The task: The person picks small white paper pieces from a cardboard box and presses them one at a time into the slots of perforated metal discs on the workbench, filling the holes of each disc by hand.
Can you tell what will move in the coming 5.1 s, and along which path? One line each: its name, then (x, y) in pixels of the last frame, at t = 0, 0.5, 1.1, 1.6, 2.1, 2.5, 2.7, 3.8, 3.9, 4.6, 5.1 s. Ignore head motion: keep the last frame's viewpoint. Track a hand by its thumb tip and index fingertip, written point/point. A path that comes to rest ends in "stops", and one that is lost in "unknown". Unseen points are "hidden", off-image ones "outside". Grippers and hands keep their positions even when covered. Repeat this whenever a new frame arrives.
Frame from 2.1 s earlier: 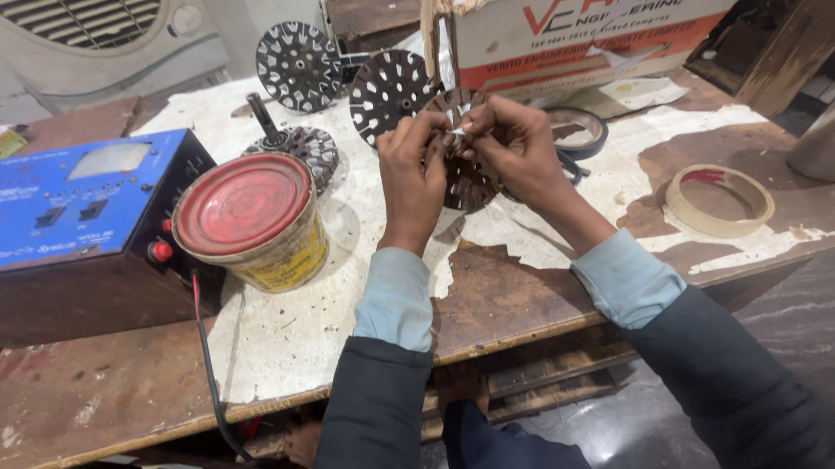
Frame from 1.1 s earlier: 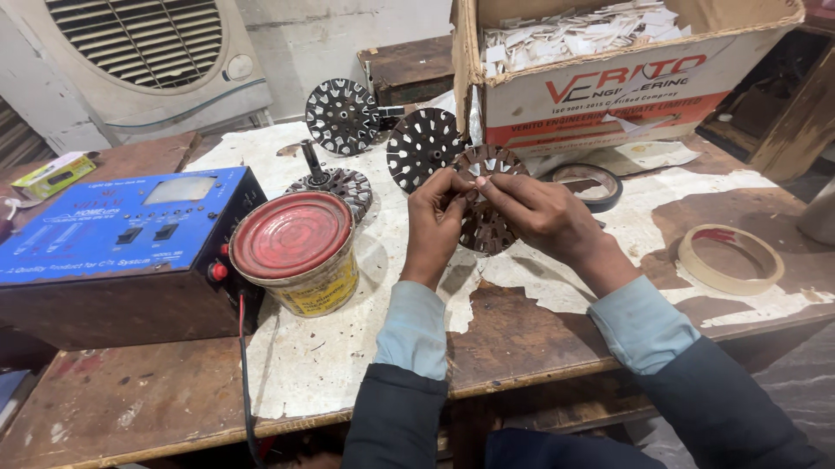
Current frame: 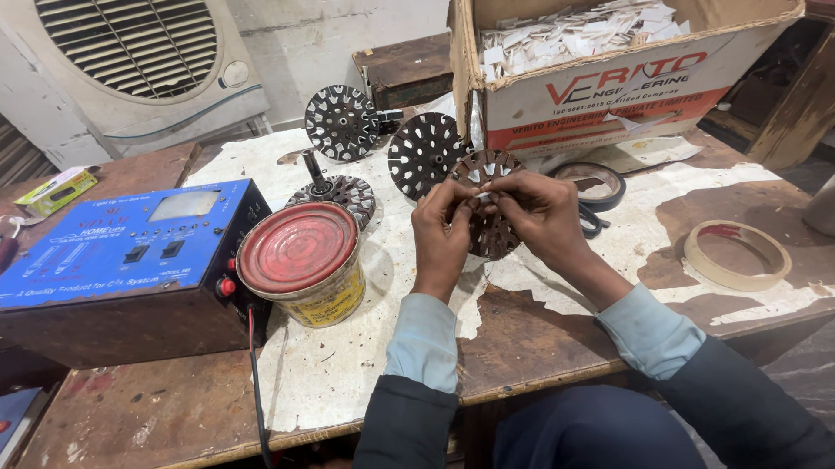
brown slotted metal disc with shaft: (489, 208) (489, 208) (489, 208) (489, 208) (489, 208) (489, 208) (489, 208) (494, 213) (492, 217) (468, 213) (468, 213)
small white paper piece: (483, 197) (479, 199) (474, 198) (474, 203) (478, 197) (478, 202) (480, 189) hidden hidden hidden (452, 180)
left hand: (468, 202)/(472, 198) (471, 205)/(475, 208) (472, 203)/(471, 206) (470, 206)/(471, 206) (477, 200)/(478, 194) (479, 194)/(480, 196) (463, 184)/(471, 184) (477, 196)/(474, 180) (472, 193)/(470, 174) (425, 172)/(430, 162) (436, 189)/(430, 167)
right hand: (497, 197)/(487, 187) (499, 203)/(491, 196) (497, 215)/(481, 192) (496, 220)/(481, 199) (488, 202)/(486, 192) (489, 206)/(483, 196) (491, 193)/(489, 188) (487, 191)/(482, 177) (483, 188)/(478, 176) (454, 178)/(456, 167) (463, 178)/(460, 144)

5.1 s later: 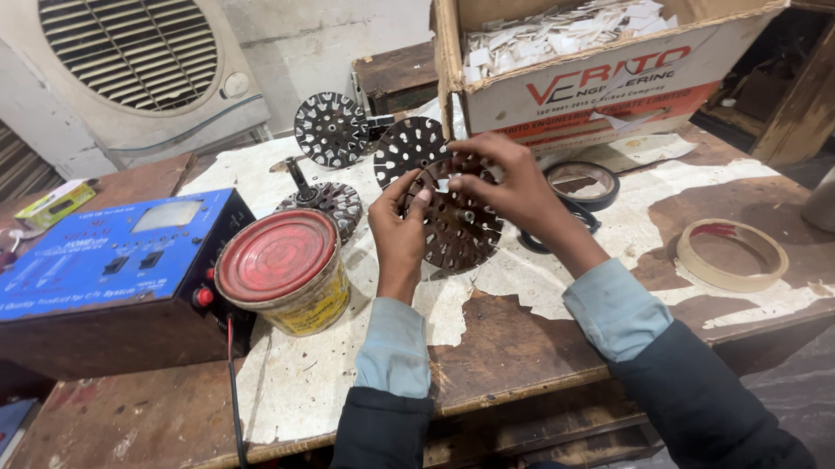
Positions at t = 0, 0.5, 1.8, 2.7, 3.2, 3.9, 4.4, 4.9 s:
brown slotted metal disc with shaft: (455, 218) (457, 219) (457, 219) (458, 221) (476, 222) stops
left hand: (428, 193)/(422, 172) (444, 192)/(430, 174) (427, 183)/(427, 189) (424, 181)/(429, 189) (422, 106)/(419, 103) (510, 94)/(506, 89) (502, 85)/(488, 81) (500, 72)/(494, 73)
right hand: (453, 183)/(450, 149) (450, 180)/(441, 154) (455, 176)/(446, 154) (456, 180)/(450, 152) (547, 44)/(553, 27) (535, 94)/(534, 81) (514, 91)/(526, 99) (513, 77)/(512, 81)

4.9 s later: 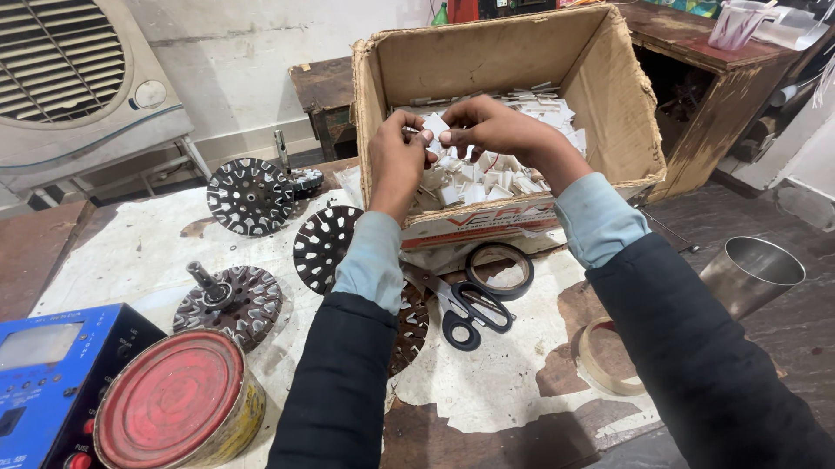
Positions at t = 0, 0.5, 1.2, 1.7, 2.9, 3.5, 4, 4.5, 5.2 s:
cardboard box of paper pieces: (502, 130) (502, 130) (502, 130) (510, 155) (501, 163) (506, 160) (511, 172) (522, 195) (522, 195)
small white paper piece: (436, 128) (463, 101) (440, 121) (483, 240) (471, 349) stops
small white paper piece: hidden hidden hidden hidden hidden hidden (474, 222) (460, 307) (446, 329)
left hand: (429, 129)/(424, 129) (432, 136)/(429, 136) (427, 126)/(427, 123) (429, 136)/(437, 131) (447, 219)/(446, 215) (444, 188)/(439, 190) (428, 201)/(432, 187) (428, 287)/(424, 270) (442, 345)/(437, 326)
right hand: (442, 138)/(441, 140) (463, 105)/(462, 104) (441, 116)/(440, 108) (482, 221)/(466, 211) (474, 176)/(463, 157) (481, 155)/(477, 154) (479, 214)/(474, 207) (465, 300)/(469, 294) (451, 336)/(462, 312)

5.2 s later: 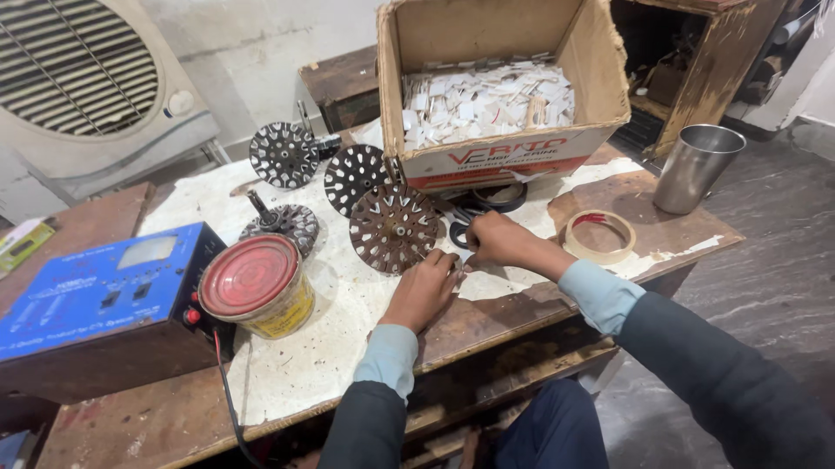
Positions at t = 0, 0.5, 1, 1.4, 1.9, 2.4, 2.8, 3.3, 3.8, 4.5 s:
small white paper piece: (465, 266) (438, 219) (378, 199) (387, 192) (380, 191) (378, 191) (384, 195) (373, 191) (377, 195) (385, 196)
left hand: (461, 274)/(455, 260) (371, 232)/(364, 219) (372, 204)/(374, 194) (383, 194)/(387, 195) (378, 198)/(374, 194) (371, 198)/(366, 188) (374, 207)/(376, 195) (367, 195)/(360, 188) (374, 199)/(370, 196) (366, 199)/(357, 187)
right hand: (469, 270)/(478, 250) (447, 222)/(451, 222) (394, 191)/(381, 181) (399, 193)/(388, 187) (389, 194)/(385, 180) (393, 192)/(380, 173) (405, 192)/(398, 196) (390, 210)/(367, 177) (398, 208)/(379, 189) (392, 198)/(390, 188)

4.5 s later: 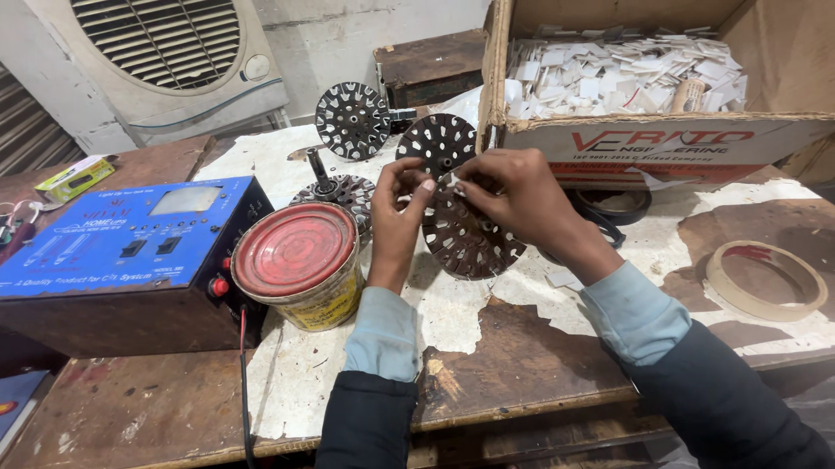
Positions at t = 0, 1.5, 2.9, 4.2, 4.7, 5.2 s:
left hand: (429, 184)/(422, 169) (443, 178)/(464, 188) (451, 177)/(471, 188) (443, 186)/(464, 188) (446, 184)/(468, 184) (463, 184)/(470, 169)
right hand: (461, 187)/(462, 174) (472, 182)/(473, 173) (475, 188)/(477, 176) (471, 190)/(472, 180) (472, 191)/(471, 183) (477, 184)/(480, 172)

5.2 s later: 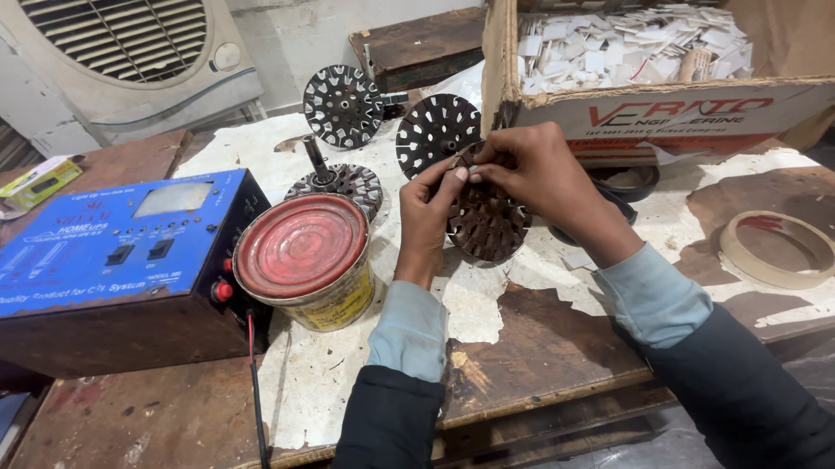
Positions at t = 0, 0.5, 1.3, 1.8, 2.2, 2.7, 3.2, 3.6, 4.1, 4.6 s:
brown slotted metal disc with shaft: (487, 211) (486, 210) (483, 214) (477, 215) (479, 213) (469, 217) (473, 216) (458, 218) stops
small white paper piece: hidden hidden hidden (462, 184) (464, 183) hidden hidden hidden (438, 183) (442, 182)
left hand: (462, 170)/(467, 155) (477, 175)/(468, 169) (472, 180)/(460, 179) (472, 188)/(450, 180) (475, 188)/(454, 178) (454, 185)/(444, 163) (458, 181)/(450, 174) (441, 178)/(432, 169) (418, 171)/(422, 168) (431, 179)/(430, 175)
right hand: (477, 170)/(480, 157) (479, 172)/(480, 164) (480, 202)/(478, 177) (475, 178)/(463, 154) (475, 178)/(459, 150) (461, 176)/(465, 154) (467, 183)/(459, 156) (468, 167)/(455, 149) (447, 183)/(448, 162) (457, 172)/(451, 157)

